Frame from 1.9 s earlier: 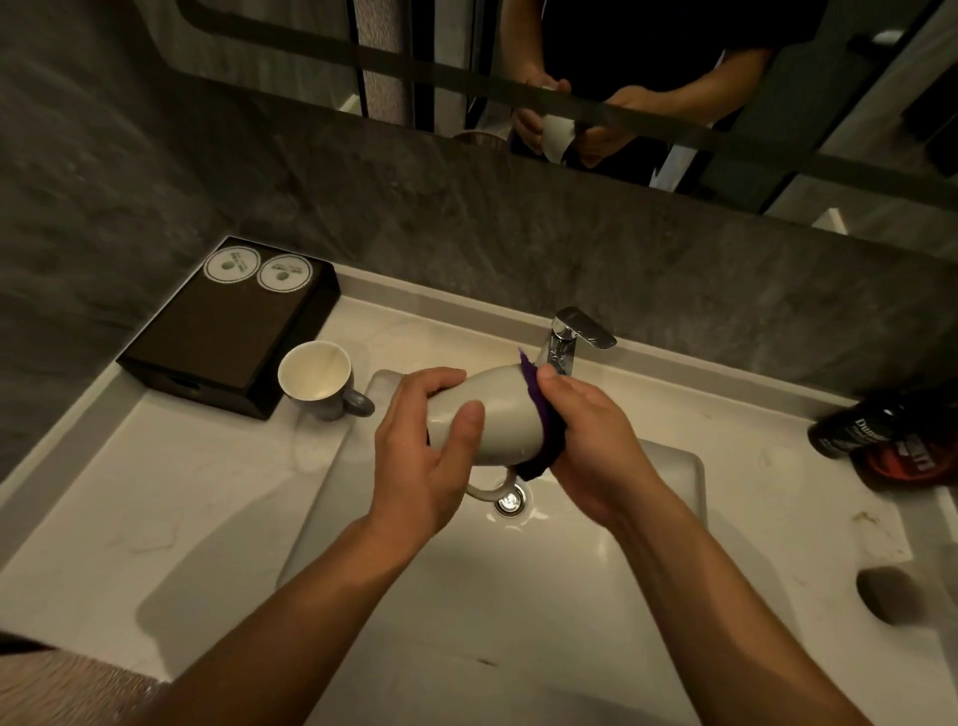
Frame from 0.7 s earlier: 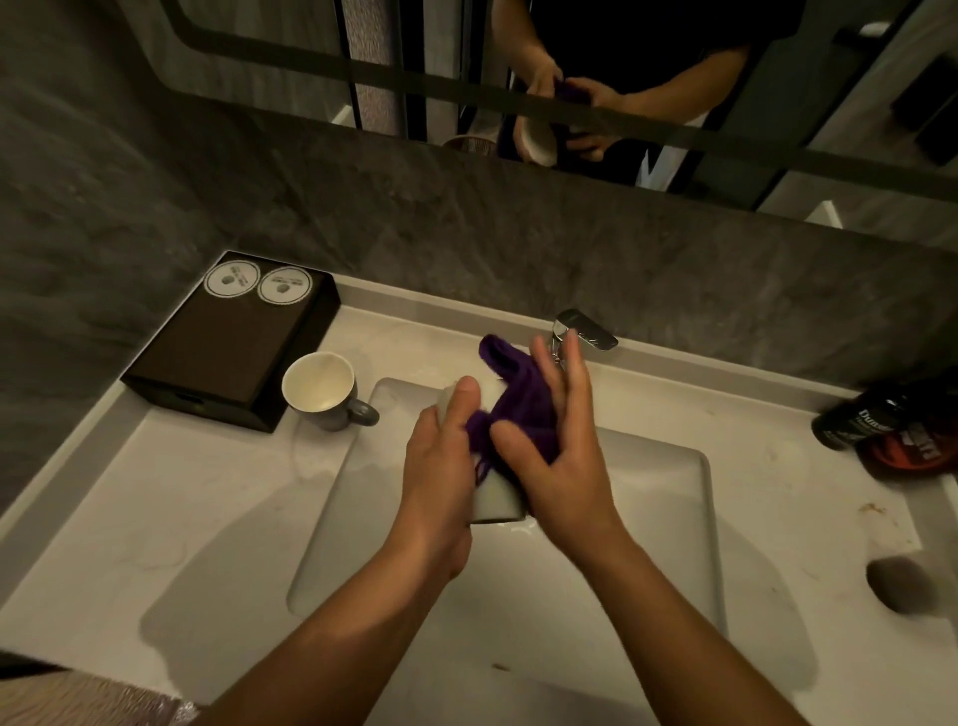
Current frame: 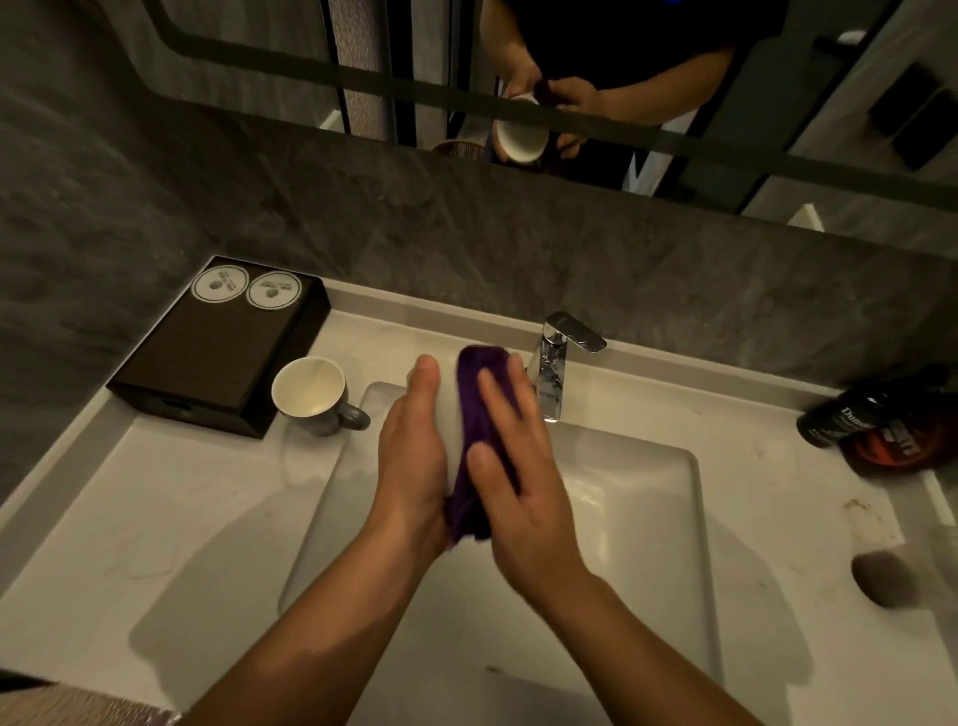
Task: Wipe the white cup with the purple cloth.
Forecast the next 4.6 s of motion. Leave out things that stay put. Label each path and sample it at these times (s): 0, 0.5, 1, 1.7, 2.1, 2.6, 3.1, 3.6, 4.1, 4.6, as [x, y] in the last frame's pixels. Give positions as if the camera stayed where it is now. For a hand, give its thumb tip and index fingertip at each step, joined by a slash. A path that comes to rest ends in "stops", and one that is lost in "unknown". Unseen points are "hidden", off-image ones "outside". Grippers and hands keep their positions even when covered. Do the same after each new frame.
white cup: [452, 431] [488, 437] [483, 431] [478, 415] [460, 419] [462, 393] [455, 395] [417, 366] [423, 331] [431, 333]
purple cloth: [482, 431] [531, 473] [533, 420] [529, 404] [497, 410] [509, 402] [498, 398] [470, 396] [462, 410] [479, 409]
left hand: [436, 360]/[473, 375] [443, 364]/[493, 385] [473, 367]/[458, 387] [440, 347]/[468, 365] [504, 408]/[478, 377] [471, 388]/[467, 374] [482, 373]/[477, 371] [452, 358]/[389, 329] [447, 319]/[399, 318] [463, 343]/[405, 311]
right hand: [471, 440]/[480, 374] [541, 378]/[512, 401] [555, 399]/[560, 368] [521, 386]/[536, 332] [512, 397]/[508, 344] [521, 403]/[513, 357] [503, 400]/[503, 363] [495, 347]/[465, 351] [486, 377]/[468, 369] [491, 393]/[492, 373]

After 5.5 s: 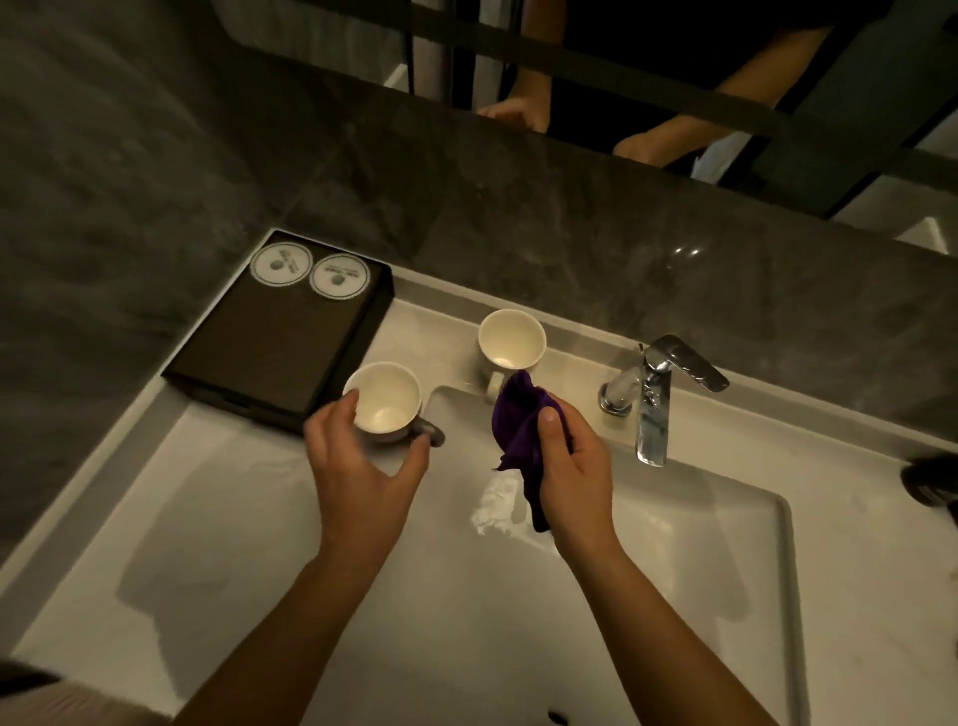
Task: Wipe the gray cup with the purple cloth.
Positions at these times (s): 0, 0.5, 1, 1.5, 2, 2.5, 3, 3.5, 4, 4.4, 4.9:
gray cup with white interior: [385, 404] [372, 406] [393, 423] [430, 460] [450, 459] [487, 473] [500, 475] [479, 465] [497, 488] [504, 508] [503, 508]
purple cloth: [522, 436] [396, 399] [434, 414] [471, 455] [486, 462] [531, 464] [559, 493] [529, 465] [546, 482] [544, 504] [539, 514]
left hand: [424, 448]/[358, 398] [417, 439]/[372, 384] [411, 417]/[396, 388] [429, 428]/[442, 416] [428, 426]/[455, 445] [438, 424]/[455, 429] [455, 422]/[464, 437] [463, 445]/[476, 444] [495, 461]/[510, 459] [511, 482]/[525, 485] [510, 491]/[529, 493]
right hand: [551, 410]/[532, 391] [404, 382]/[391, 363] [444, 384]/[436, 378] [461, 395]/[463, 399] [513, 464]/[506, 409] [528, 458]/[508, 467] [547, 430]/[532, 474] [578, 481]/[548, 453] [559, 538]/[533, 467] [581, 519]/[531, 484] [548, 563]/[504, 487]

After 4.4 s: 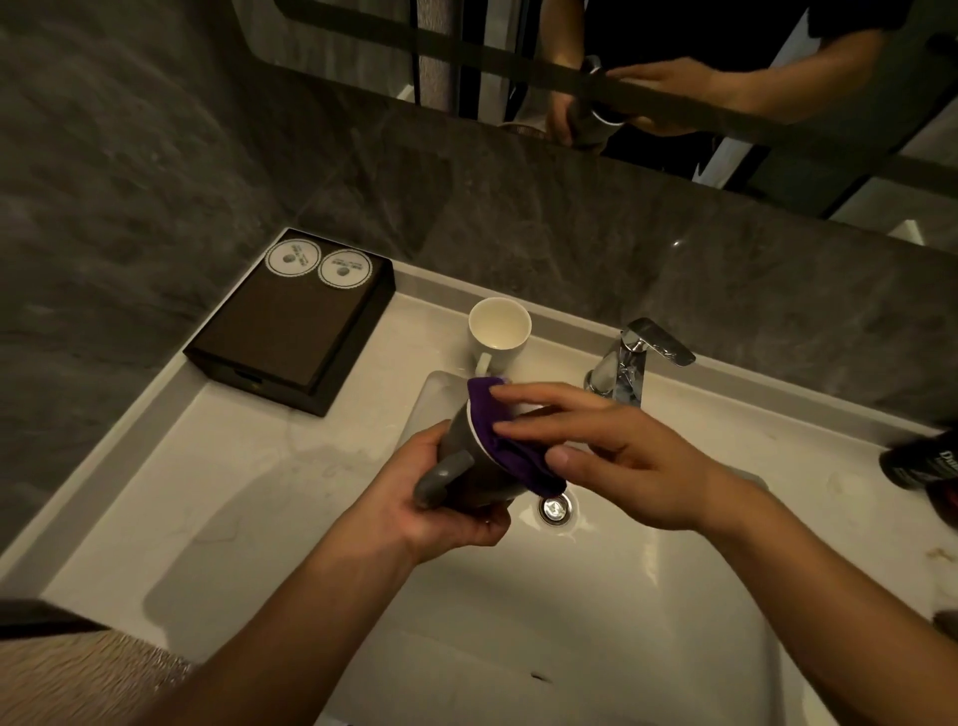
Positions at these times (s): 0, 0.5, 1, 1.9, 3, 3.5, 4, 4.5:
gray cup with white interior: [482, 455] [480, 453] [486, 420] [525, 415] [544, 421] [549, 417] [529, 439] [568, 435]
purple cloth: [510, 437] [505, 444] [528, 425] [587, 398] hidden [606, 415] [585, 444] hidden
left hand: [489, 432]/[501, 437] [487, 438]/[505, 442] [442, 380]/[457, 391] [489, 371]/[481, 351] [474, 369]/[506, 364] [510, 368]/[526, 386] [504, 378]/[517, 389] [561, 433]/[542, 390]
right hand: [541, 449]/[500, 422] [509, 481]/[477, 426] [516, 428]/[483, 427] [579, 402]/[532, 417] [613, 405]/[555, 423] [607, 416]/[557, 407] [574, 445]/[551, 410] [626, 379]/[565, 406]

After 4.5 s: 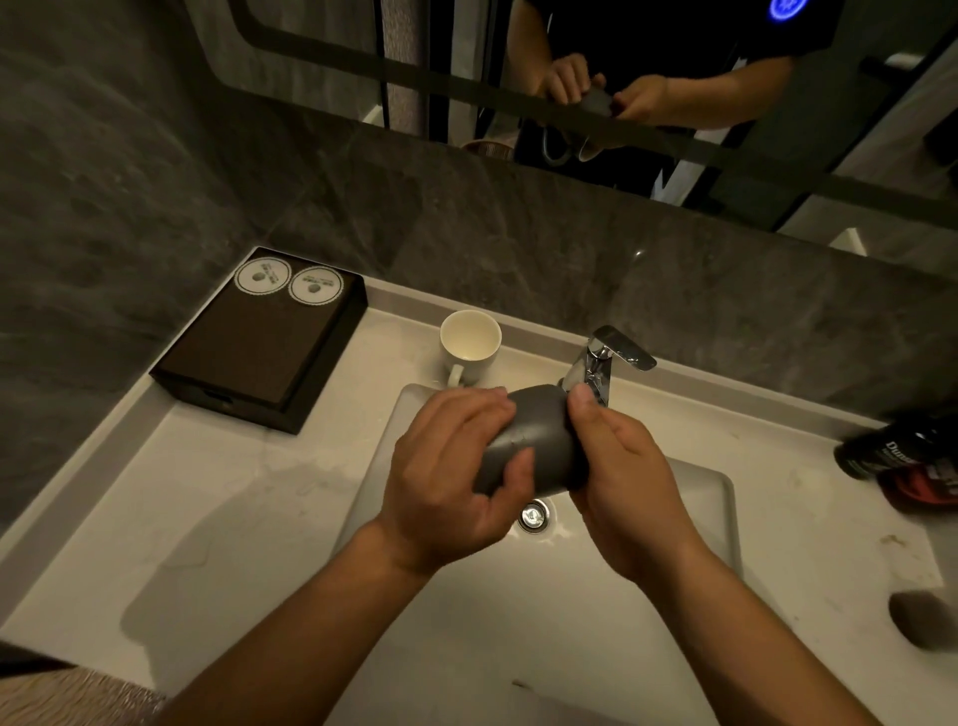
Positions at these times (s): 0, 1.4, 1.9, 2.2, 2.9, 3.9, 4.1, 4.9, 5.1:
gray cup with white interior: [531, 440] [503, 443] [515, 419] [524, 429] [519, 435] [531, 448] [531, 446] [537, 443] [547, 446]
purple cloth: hidden [580, 405] [558, 445] [561, 450] [565, 445] [583, 441] [596, 439] [589, 479] [598, 475]
left hand: [525, 438]/[506, 397] [503, 422]/[515, 420] [534, 422]/[520, 386] [556, 432]/[504, 379] [507, 400]/[535, 399] [498, 379]/[534, 387] [484, 374]/[503, 377] [502, 361]/[525, 374] [497, 356]/[538, 379]
right hand: [583, 384]/[529, 412] [633, 408]/[575, 400] [522, 440]/[569, 363] [600, 371]/[573, 359] [577, 375]/[562, 376] [603, 370]/[577, 371] [611, 389]/[603, 387] [607, 390]/[564, 393] [609, 421]/[599, 378]

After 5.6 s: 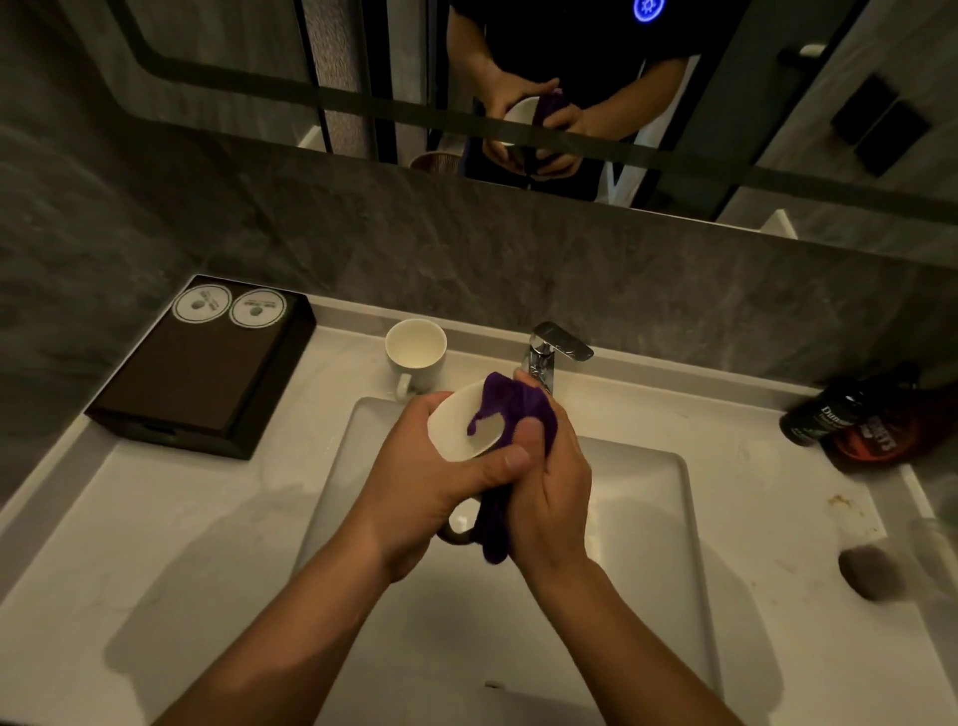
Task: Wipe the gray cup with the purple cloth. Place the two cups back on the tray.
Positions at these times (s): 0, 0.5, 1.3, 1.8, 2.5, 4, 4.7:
gray cup with white interior: [469, 442] [410, 424] [345, 387] [327, 367] [324, 363] [324, 378] [175, 269]
purple cloth: [510, 442] [474, 444] [442, 444] [472, 382] [476, 380] [473, 394] [473, 394]
left hand: [523, 460]/[485, 398] [432, 430]/[401, 384] [386, 381]/[312, 367] [363, 372]/[298, 345] [364, 378]/[282, 346] [205, 503]/[152, 479] [162, 476]/[132, 443]
right hand: [530, 411]/[513, 376] [482, 384]/[461, 379] [457, 408]/[440, 409] [465, 363]/[481, 351] [443, 381]/[481, 354] [341, 398]/[347, 406] [189, 290]/[206, 301]

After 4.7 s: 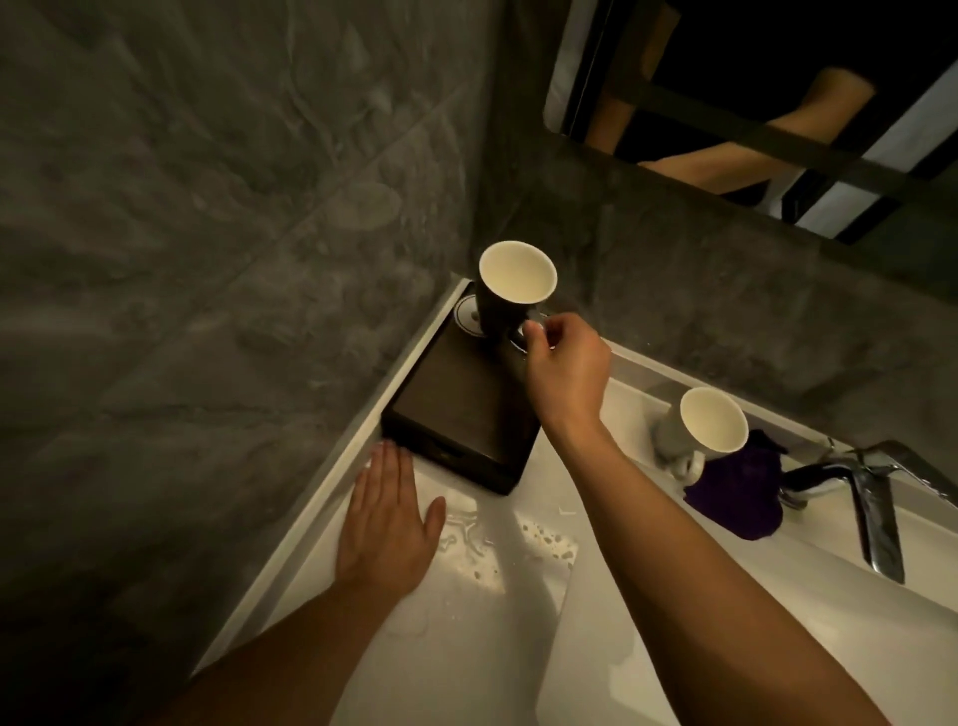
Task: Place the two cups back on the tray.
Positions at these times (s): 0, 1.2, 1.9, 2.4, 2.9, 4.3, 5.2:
white cup: [700, 428] [700, 428] [703, 425] [658, 402] [574, 304] [559, 297] [559, 297]
gray cup with white interior: [512, 289] [490, 281] stops
right hand: [534, 318]/[537, 331] [590, 398]/[602, 398] [691, 454]/[693, 467] [672, 438]/[675, 447] [591, 335]/[591, 345] [508, 321]/[510, 321] [495, 318]/[503, 325]

